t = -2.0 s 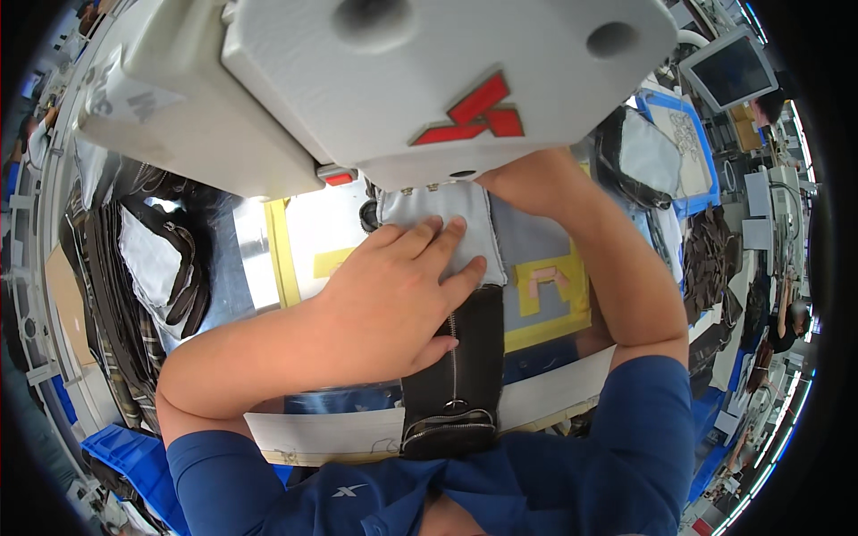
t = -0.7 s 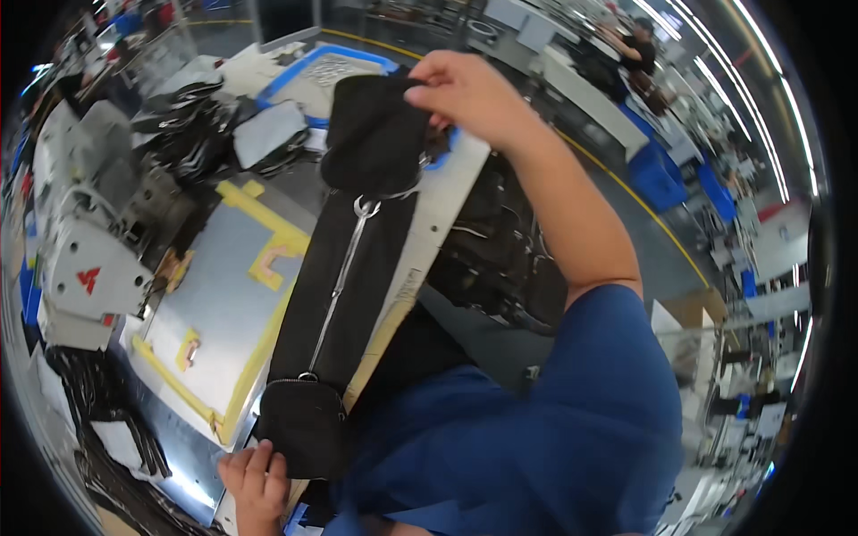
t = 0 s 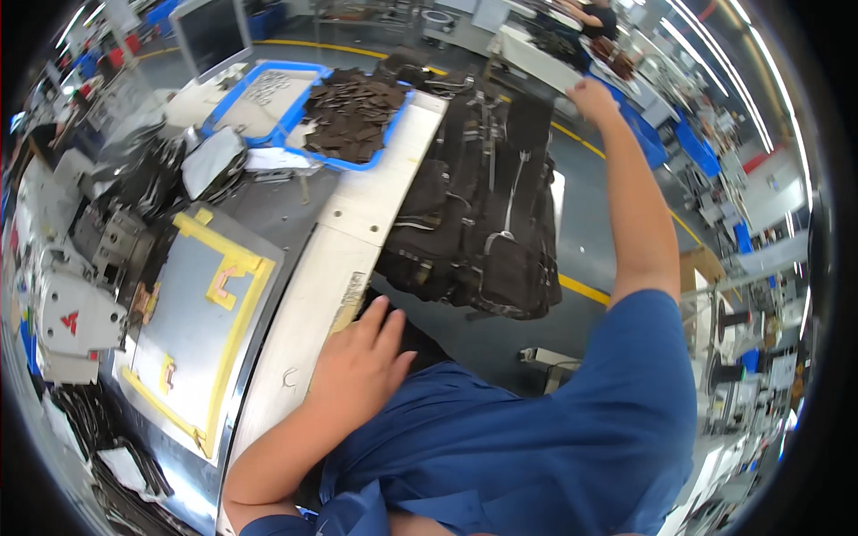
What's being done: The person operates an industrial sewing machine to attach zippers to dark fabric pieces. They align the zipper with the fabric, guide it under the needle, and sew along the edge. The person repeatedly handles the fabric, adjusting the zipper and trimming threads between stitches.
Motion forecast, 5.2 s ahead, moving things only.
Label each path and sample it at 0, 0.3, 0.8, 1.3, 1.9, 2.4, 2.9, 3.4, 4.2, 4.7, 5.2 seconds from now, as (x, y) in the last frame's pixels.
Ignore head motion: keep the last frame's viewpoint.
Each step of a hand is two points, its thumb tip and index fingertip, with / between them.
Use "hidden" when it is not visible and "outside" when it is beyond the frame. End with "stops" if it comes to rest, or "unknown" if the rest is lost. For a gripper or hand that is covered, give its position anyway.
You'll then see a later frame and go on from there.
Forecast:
dark zipper panel with plaid lining: hidden hidden outside (160, 533) (111, 329) (171, 371) (173, 376) (179, 379) (175, 373) (177, 377) (165, 384)
left hand: (405, 357)/(398, 313) (221, 400)/(194, 386) (173, 533)/outside outside (55, 409)/(77, 385) (161, 368)/(151, 342) (191, 378)/(183, 362) (205, 387)/(185, 371) (190, 399)/(177, 383) (193, 409)/(185, 398) (173, 406)/(170, 401)
right hand: (565, 89)/(574, 92) (388, 155)/(392, 150) (273, 265)/(279, 265) (265, 278)/(266, 273) (151, 385)/(127, 364) (143, 334)/(129, 316) (144, 349)/(139, 338) (151, 370)/(143, 355) (156, 372)/(137, 353) (166, 380)/(142, 361) (157, 365)/(133, 335)

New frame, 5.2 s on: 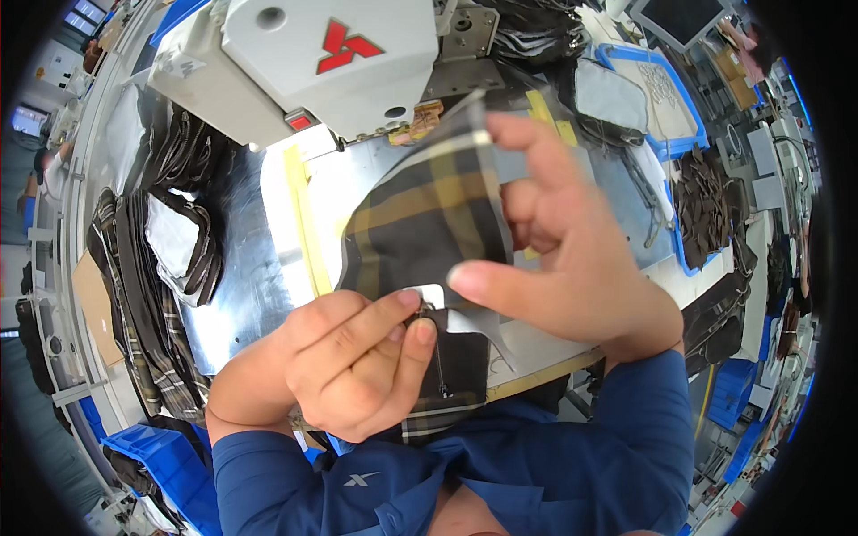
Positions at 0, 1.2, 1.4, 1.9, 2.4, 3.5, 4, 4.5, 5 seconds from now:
dark zipper panel with plaid lining: (436, 308) (431, 346) (432, 346) (432, 343) (430, 344) (433, 334) (425, 323) (460, 264) (458, 256)
left hand: (391, 317)/(419, 333) (413, 328)/(407, 348) (405, 342)/(407, 345) (388, 366)/(378, 324) (390, 342)/(402, 339) (426, 393)/(433, 331) (422, 256)/(408, 237) (441, 238)/(418, 165) (449, 252)/(429, 166)
right hand: (460, 284)/(439, 187) (477, 341)/(457, 311) (466, 324)/(449, 302) (475, 338)/(469, 323) (473, 343)/(466, 331) (473, 337)/(467, 331) (443, 251)/(445, 231) (445, 154)/(464, 153) (448, 155)/(468, 157)

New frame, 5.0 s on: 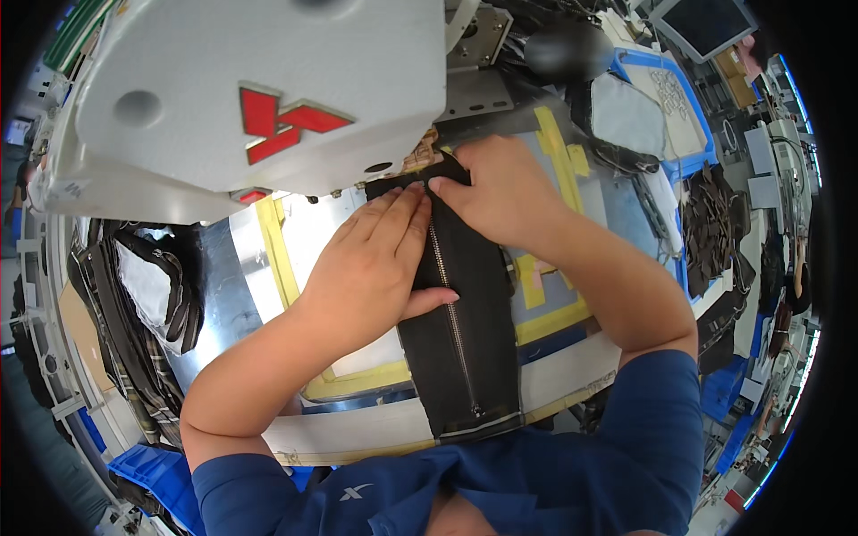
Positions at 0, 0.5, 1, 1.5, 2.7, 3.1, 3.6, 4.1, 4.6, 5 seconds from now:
small dark brown tab: hidden hidden hidden hidden hidden (694, 175) (430, 194) (428, 194) (426, 194) (422, 190)
left hand: (443, 295)/(421, 200) (442, 296)/(422, 200) (439, 298)/(422, 203) (439, 300)/(422, 205) (419, 284)/(409, 196) (433, 286)/(423, 201) (445, 315)/(444, 256) (446, 315)/(445, 257) (442, 287)/(424, 214) (428, 278)/(416, 210)
right hand: (442, 184)/(465, 183) (447, 182)/(466, 162) (440, 276)/(435, 204) (440, 277)/(437, 201) (688, 213)/(697, 201) (696, 175)/(698, 174) (445, 191)/(439, 170) (446, 212)/(435, 194) (445, 212)/(437, 192) (453, 214)/(443, 202)

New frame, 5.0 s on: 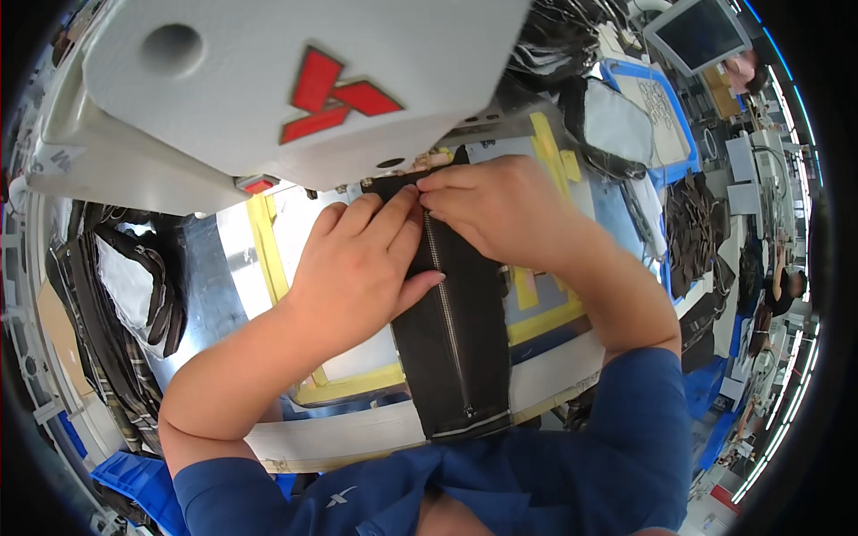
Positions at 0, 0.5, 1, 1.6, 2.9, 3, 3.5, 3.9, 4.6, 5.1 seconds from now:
dark zipper panel with plaid lining: (449, 301) (445, 312) (422, 314) (422, 314) (441, 298) (438, 295) (450, 305) (450, 310) (448, 306) (450, 303)
small dark brown tab: (417, 190) (416, 188) (393, 183) hidden hidden hidden (422, 193) hidden hidden hidden
silver metal D-ring: hidden hidden hidden hidden hidden hidden (672, 100) (434, 205) (423, 195) (427, 178)
left hand: (421, 279)/(412, 211) (433, 282)/(408, 208) (426, 280)/(386, 213) (428, 283)/(385, 209) (425, 289)/(409, 207) (425, 288)/(406, 208) (436, 297)/(434, 237) (437, 292)/(431, 220) (438, 291)/(423, 216) (437, 288)/(425, 204)
right hand: (448, 216)/(438, 203) (449, 212)/(428, 195) (431, 200)/(407, 192) (431, 206)/(408, 195) (652, 112)/(654, 113) (648, 112)/(650, 114) (670, 101)/(673, 99) (457, 192)/(439, 186) (448, 204)/(441, 195) (435, 173)/(444, 173)

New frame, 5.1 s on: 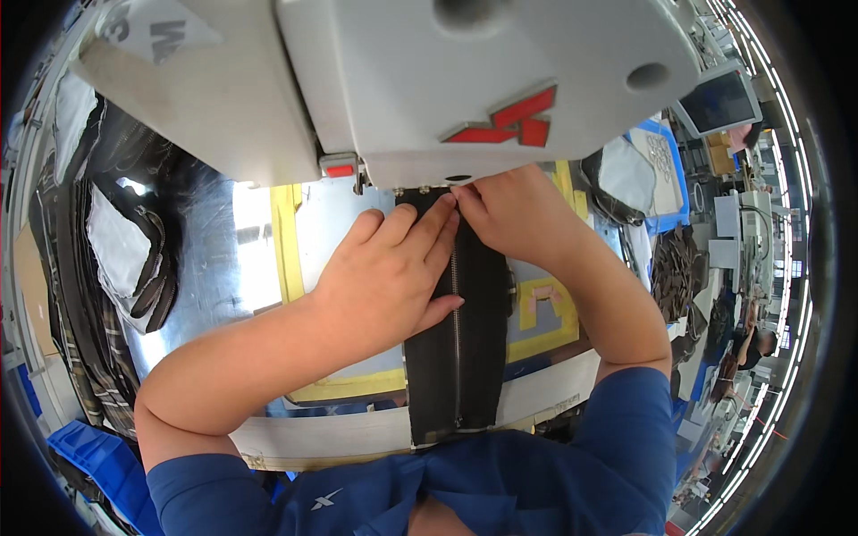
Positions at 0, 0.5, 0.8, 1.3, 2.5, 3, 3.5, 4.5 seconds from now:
dark zipper panel with plaid lining: (457, 315) (457, 313) (454, 315) (452, 314) (425, 316) (420, 323) stops
left hand: (444, 299)/(448, 217) (446, 294)/(447, 220) (440, 289)/(443, 216) (444, 279)/(437, 216) (422, 269)/(407, 204) (425, 279)/(404, 198) (435, 311)/(398, 200) (432, 308)/(402, 187)
right hand: (462, 189)/(468, 191) (477, 224)/(466, 204) (467, 218)/(463, 198) (463, 217)/(460, 195) (439, 215)/(431, 194) (425, 248)/(429, 194) (413, 277)/(427, 193) (409, 278)/(428, 188)

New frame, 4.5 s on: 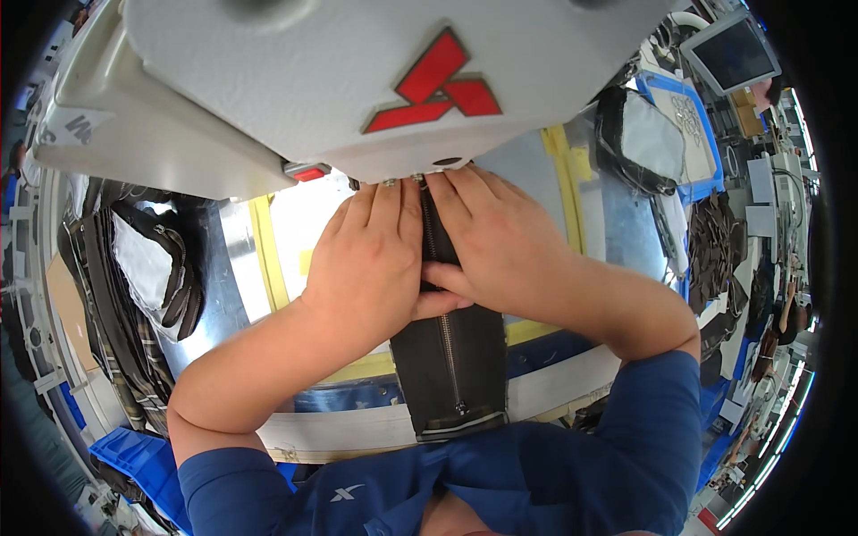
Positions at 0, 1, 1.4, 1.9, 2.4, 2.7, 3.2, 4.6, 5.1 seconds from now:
dark zipper panel with plaid lining: (446, 319) (447, 298) (446, 307) (455, 393) stops
small zippered pouch with pale lining: (145, 261) (131, 265) (139, 290) (468, 376) (444, 325) (444, 329) (449, 334) (431, 240) (430, 229)
left hand: (455, 298)/(410, 177) (227, 247)/(206, 231) (132, 277)/(130, 258) (391, 288)/(383, 273) (395, 258)/(403, 245) (403, 266)/(408, 247) (411, 269)/(411, 255) (361, 182)/(351, 162) (363, 174)/(360, 148)
right hand: (428, 269)/(438, 174) (426, 258)/(441, 164) (425, 272)/(432, 173) (476, 316)/(464, 255) (454, 265)/(453, 249) (454, 265)/(448, 250) (450, 268)/(449, 253) (431, 159)/(443, 158) (428, 152)/(438, 145)

